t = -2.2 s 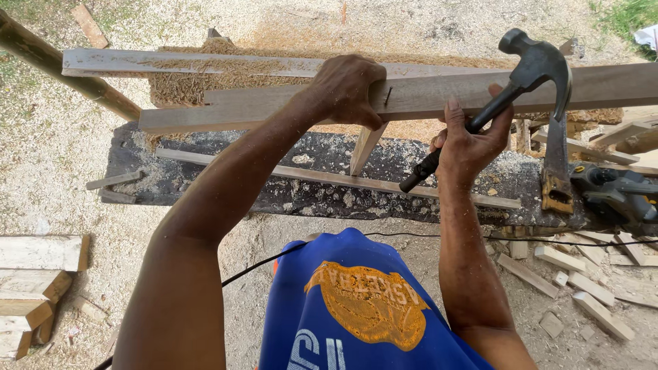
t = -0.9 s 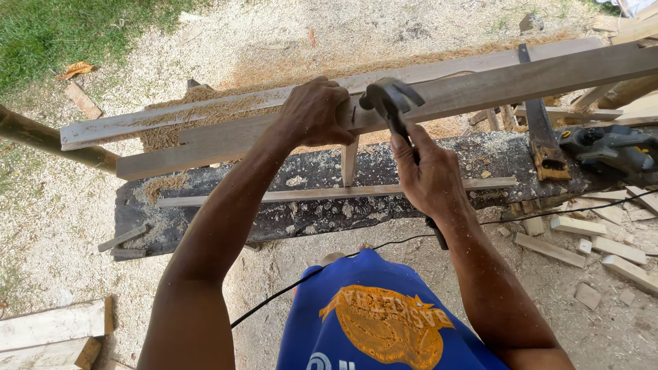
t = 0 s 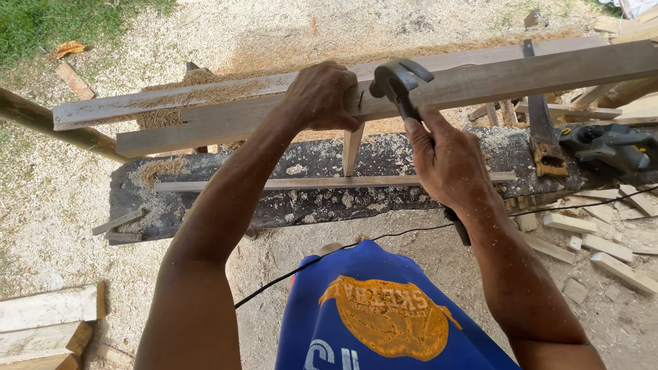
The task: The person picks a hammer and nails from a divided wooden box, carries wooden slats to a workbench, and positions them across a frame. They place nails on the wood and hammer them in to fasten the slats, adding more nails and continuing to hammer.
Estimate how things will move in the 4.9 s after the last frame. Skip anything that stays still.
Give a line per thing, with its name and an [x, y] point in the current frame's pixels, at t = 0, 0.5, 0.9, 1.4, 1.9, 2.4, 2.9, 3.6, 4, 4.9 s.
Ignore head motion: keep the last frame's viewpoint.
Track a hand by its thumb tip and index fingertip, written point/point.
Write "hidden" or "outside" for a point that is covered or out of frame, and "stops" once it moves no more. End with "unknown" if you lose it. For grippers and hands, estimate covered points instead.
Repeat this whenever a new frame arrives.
black claw hammer: [417, 125] [431, 179] [407, 175] [404, 174] [441, 131] [410, 111] [588, 145] [598, 141] [399, 107] [407, 173]
right hand: [411, 126]/[407, 119] [437, 159]/[416, 184] [410, 146]/[396, 166] [411, 150]/[396, 170] [446, 141]/[436, 164] [408, 117]/[418, 135] [536, 84]/[501, 112] outside/[544, 60] [410, 114]/[416, 131] [413, 146]/[398, 167]

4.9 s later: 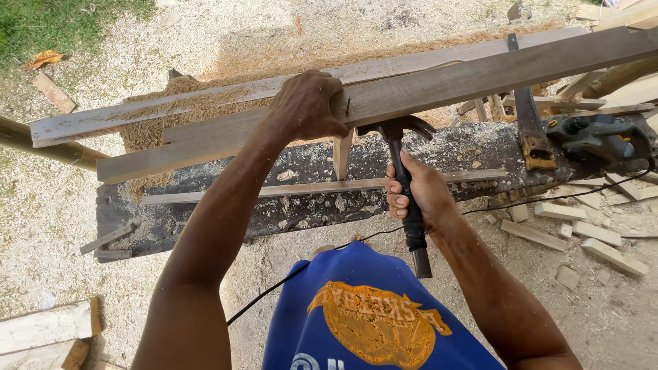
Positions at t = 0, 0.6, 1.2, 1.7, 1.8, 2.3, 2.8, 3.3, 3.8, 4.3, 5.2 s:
black claw hammer: [403, 180] [400, 181] [413, 99] [592, 170] [538, 155] [517, 91] [423, 74] [390, 126] [393, 127] [413, 90] [397, 86]
long notched wooden plank: [386, 100] [381, 98] [384, 96] [392, 94] [391, 94] [388, 90] [383, 91] [380, 91] [379, 93] [375, 94] [367, 97]
left hand: [343, 130]/[333, 109] [341, 130]/[330, 108] [343, 127]/[331, 110] [349, 122]/[338, 109] [348, 124]/[337, 109] [346, 121]/[333, 105] [343, 120]/[330, 106] [342, 121]/[330, 99] [334, 123]/[331, 102] [330, 125]/[325, 101] [343, 107]/[329, 89]
right hand: [407, 153]/[393, 175] [404, 155]/[389, 177] [418, 116]/[421, 132] [581, 92]/[515, 108] [533, 76]/[486, 91] [497, 92]/[463, 97] [416, 97]/[410, 123] [397, 114]/[402, 140] [402, 124]/[405, 148] [434, 105]/[424, 131] [390, 97]/[396, 119]

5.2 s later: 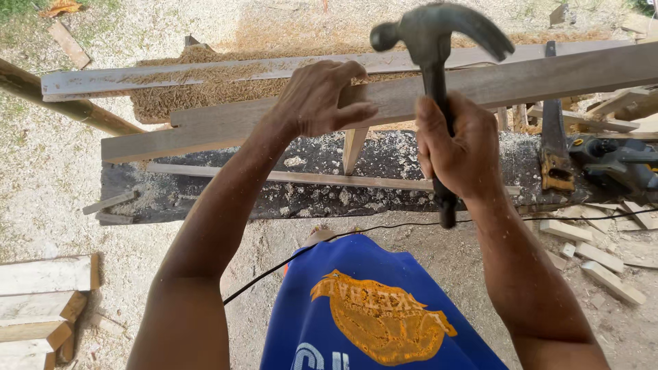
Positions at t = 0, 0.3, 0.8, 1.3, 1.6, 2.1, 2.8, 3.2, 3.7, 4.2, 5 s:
black claw hammer: [437, 98] [362, 70] [368, 78] [405, 71] [408, 74] [417, 182] [409, 175] [425, 190] [481, 103] [453, 87] [551, 95]
long notched wooden plank: [399, 100] [402, 100] [392, 105] [405, 106] [408, 109] [401, 108] [402, 104] [402, 104] [411, 106] stops
thin metal nail: hidden hidden hidden [362, 78] [361, 78] [361, 84] [360, 93] [365, 100] [370, 93] [367, 93] [369, 98]
left hand: [371, 108]/[358, 85] [351, 78]/[352, 26] [365, 103]/[357, 46] [374, 100]/[375, 66] [351, 72]/[357, 68] [360, 93]/[359, 96] [358, 90]/[368, 84] [366, 91]/[376, 82] [373, 85]/[382, 76] [370, 88]/[376, 81] [372, 91]/[377, 88]
right hand: [429, 110]/[429, 132] [346, 91]/[350, 81] [347, 87]/[346, 91] [381, 73]/[381, 81] [391, 74]/[388, 85] [423, 161]/[406, 184] [418, 143]/[393, 169] [431, 180]/[417, 207] [485, 106]/[466, 139] [439, 95]/[442, 125] [572, 45]/[526, 97]

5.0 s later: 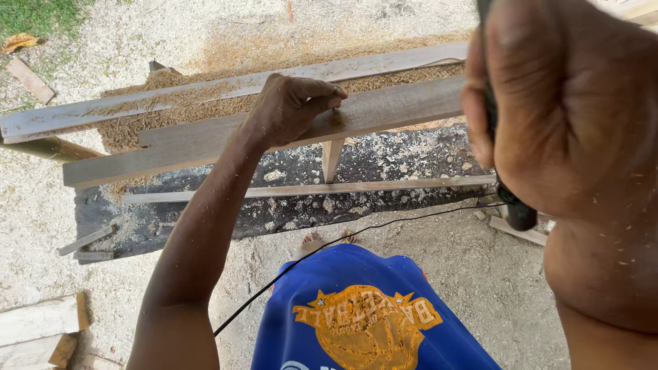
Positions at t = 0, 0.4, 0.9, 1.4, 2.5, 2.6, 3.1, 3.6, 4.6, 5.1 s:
black claw hammer: [491, 92] [514, 107] [601, 93] [608, 143] [376, 122] [391, 94] [459, 81] [544, 108] [371, 131] [379, 130]
long notched wooden plank: [375, 109] [375, 108] [377, 103] [384, 98] [381, 102] [384, 100] [383, 102] [384, 100] [374, 106] [376, 110]
left hand: [337, 98]/[341, 95] [338, 99]/[343, 96] [321, 80]/[333, 70] [304, 84]/[307, 91] [304, 80]/[305, 91] [306, 79]/[308, 89] [300, 85]/[305, 91] [301, 81]/[309, 90] [294, 85]/[299, 96] [293, 85]/[299, 96]
right hand: [498, 43]/[471, 95] [530, 54]/[492, 98] [600, 93]/[528, 109] outside/[561, 76] [369, 112]/[384, 138] [400, 104]/[408, 132] [470, 107]/[451, 129] [506, 89]/[461, 116] [364, 131]/[372, 137] [377, 141]/[383, 159]

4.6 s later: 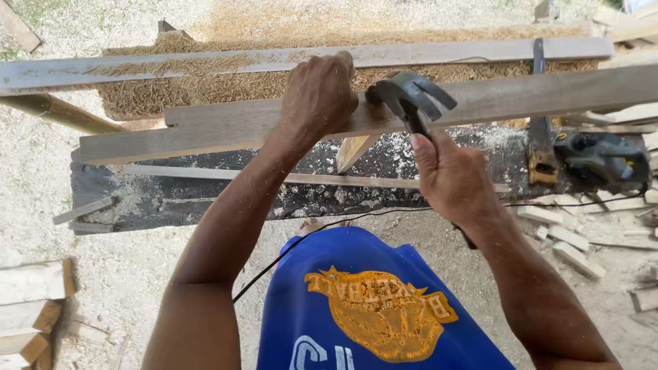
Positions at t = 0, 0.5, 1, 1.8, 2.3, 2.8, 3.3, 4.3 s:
black claw hammer: [422, 137] [427, 136] [499, 171] [525, 219] [456, 206] [473, 181] stops
long notched wooden plank: [416, 107] [418, 112] [408, 112] [411, 120] [425, 140] [528, 177] [643, 366] outside
short wooden slat: [354, 151] [354, 151] [348, 163] hidden hidden [432, 186] [506, 305] outside
left hand: [336, 75]/[339, 87] [334, 75]/[339, 87] [377, 142]/[362, 109] [450, 130]/[458, 112] [456, 156]/[468, 136] [546, 205]/[555, 192] outside outside
right hand: [418, 137]/[419, 143] [427, 148]/[426, 165] [480, 164]/[479, 172] [523, 209]/[512, 210] [478, 172]/[478, 170] [573, 342]/[558, 336] outside outside

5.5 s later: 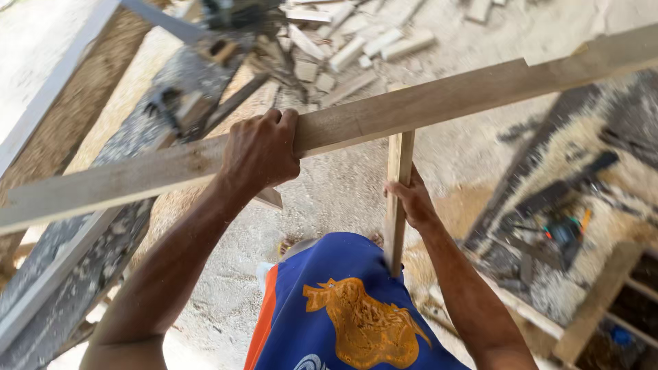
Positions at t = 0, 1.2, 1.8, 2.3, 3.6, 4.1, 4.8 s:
long notched wooden plank: [234, 152] outside outside outside outside outside outside
short wooden slat: [267, 196] outside outside outside outside stops
short wooden slat: [398, 185] [53, 104] [45, 122] [19, 125] [26, 140] outside outside
left hand: [287, 152]/[288, 123] outside outside outside outside outside outside
right hand: [389, 185]/[392, 165] [58, 119]/[56, 104] [52, 145]/[49, 120] [6, 140]/[5, 110] [1, 123]/[7, 116] outside outside

